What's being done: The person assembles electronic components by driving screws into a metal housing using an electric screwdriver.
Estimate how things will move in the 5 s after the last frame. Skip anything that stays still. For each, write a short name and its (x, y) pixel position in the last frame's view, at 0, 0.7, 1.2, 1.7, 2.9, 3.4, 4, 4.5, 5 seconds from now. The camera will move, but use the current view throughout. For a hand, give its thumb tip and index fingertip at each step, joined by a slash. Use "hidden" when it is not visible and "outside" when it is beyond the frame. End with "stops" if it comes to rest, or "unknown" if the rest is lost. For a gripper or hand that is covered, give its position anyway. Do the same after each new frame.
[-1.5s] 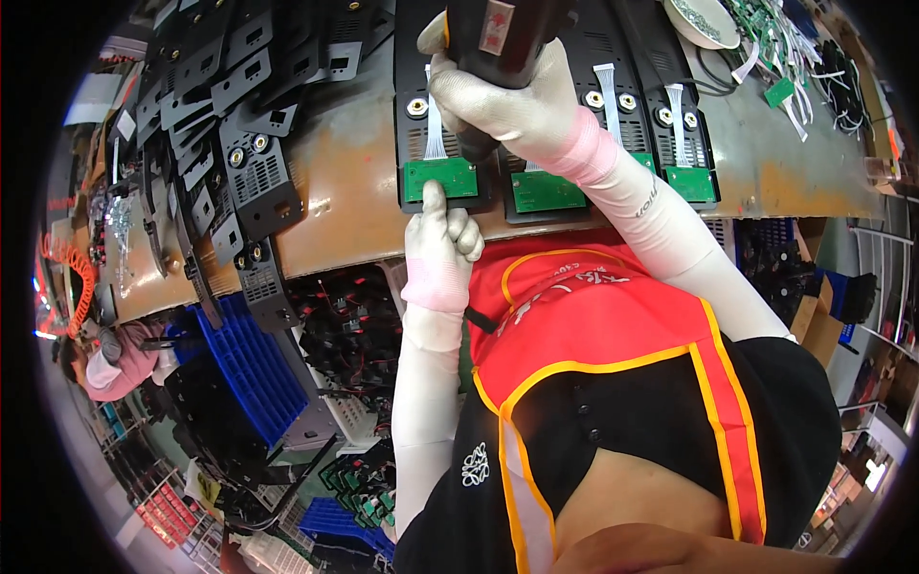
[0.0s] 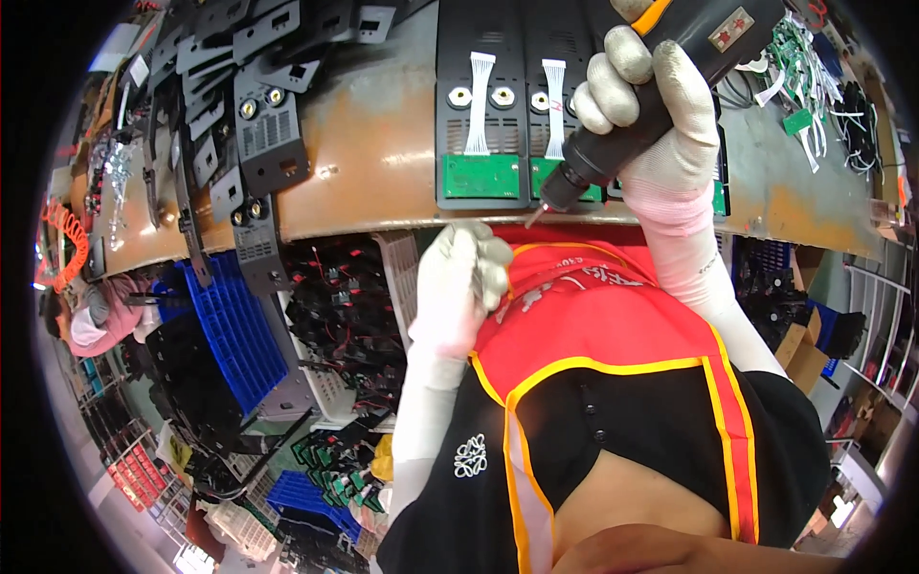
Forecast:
black electric screwdriver: (663, 93) (673, 134) (659, 113) (681, 120) (492, 40) (469, 43) (454, 43) (434, 54) (506, 46)
small metal screw: hidden hidden (509, 227) (521, 224) (446, 165) (445, 170) hidden hidden hidden
left hand: (460, 233)/(484, 232) (489, 233)/(508, 242) (492, 220)/(514, 221) (507, 223)/(523, 222) (446, 175)/(460, 193) (446, 177)/(459, 196) (450, 175)/(455, 197) (450, 179)/(447, 206) (437, 179)/(443, 207)
right hand: (671, 42)/(631, 44) (688, 107)/(640, 37) (637, 80)/(613, 78) (664, 105)/(626, 43) (439, 20)/outside (397, 38)/outside (383, 57)/(382, 11) (374, 78)/(363, 53) outside

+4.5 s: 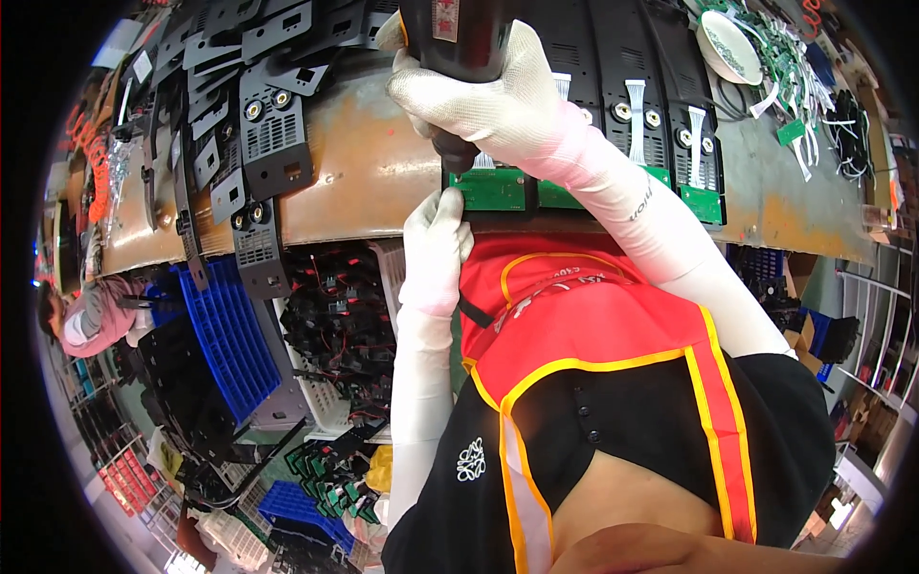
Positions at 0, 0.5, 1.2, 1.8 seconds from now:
black electric screwdriver: (457, 60) (531, 57) (722, 164) (756, 195)
left hand: (458, 186)/(454, 213) (445, 186)/(450, 214) (425, 172)/(421, 201) (423, 133)/(436, 145)
right hand: (398, 80)/(387, 54) (495, 7)/outside (895, 254)/(907, 261) (737, 194)/(757, 164)

